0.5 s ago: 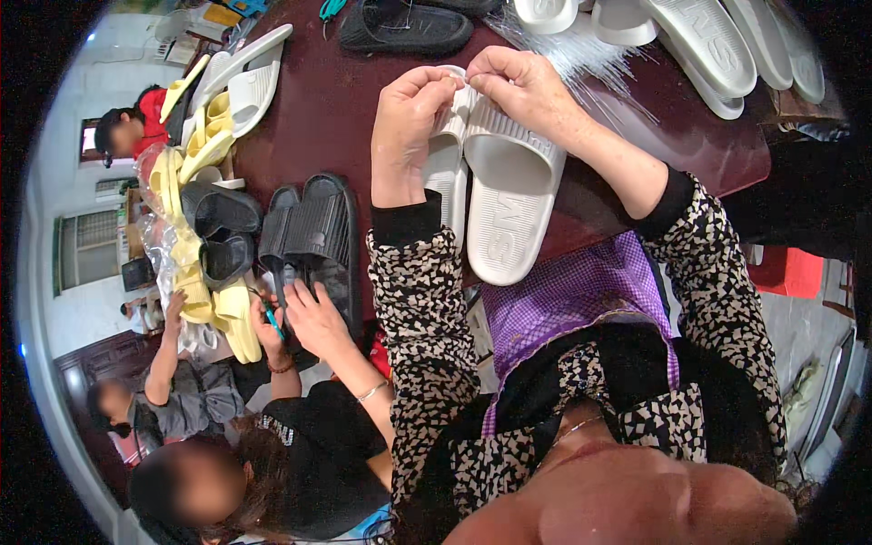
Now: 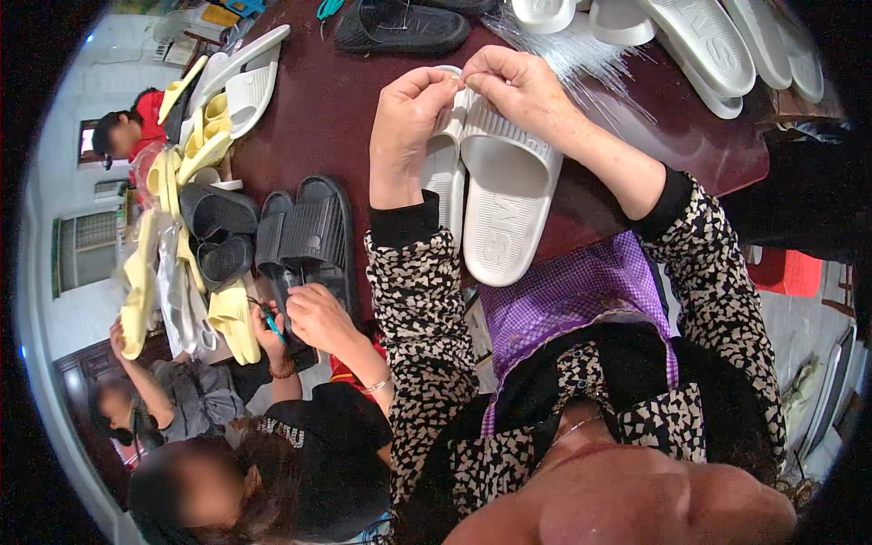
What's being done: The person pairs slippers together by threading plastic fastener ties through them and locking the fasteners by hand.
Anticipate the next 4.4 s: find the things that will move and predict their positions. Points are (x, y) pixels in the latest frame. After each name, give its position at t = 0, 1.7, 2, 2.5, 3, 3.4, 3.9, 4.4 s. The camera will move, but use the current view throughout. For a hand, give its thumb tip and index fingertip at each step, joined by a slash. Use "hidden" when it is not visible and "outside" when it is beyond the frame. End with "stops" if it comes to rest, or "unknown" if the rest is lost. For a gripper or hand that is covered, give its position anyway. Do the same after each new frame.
pair of white slide slippers: (485, 174) (502, 160) (483, 163) (529, 147) outside outside hidden hidden
left hand: (453, 80)/(461, 79) (375, 111)/(387, 109) (362, 114)/(378, 111) (368, 116)/(387, 122) (370, 120)/(382, 124) (370, 121)/(381, 124) stops
right hand: (474, 77)/(469, 77) (494, 180)/(474, 157) (475, 163)/(471, 142) (518, 146)/(528, 118) outside unknown

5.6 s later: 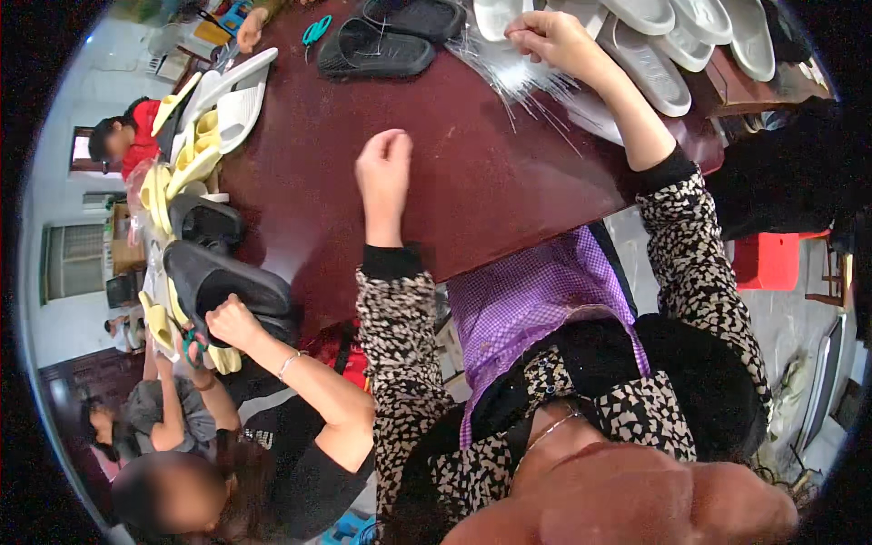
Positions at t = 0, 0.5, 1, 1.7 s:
clear plastic fastener tie: hidden hidden (513, 100) (499, 71)
left hand: (398, 134)/(400, 134) (510, 107)/(492, 105) (503, 102)/(505, 104) (479, 73)/(487, 69)
right hand: (521, 39)/(518, 39) (508, 51)/(499, 42) (513, 79)/(501, 70) (508, 66)/(501, 66)

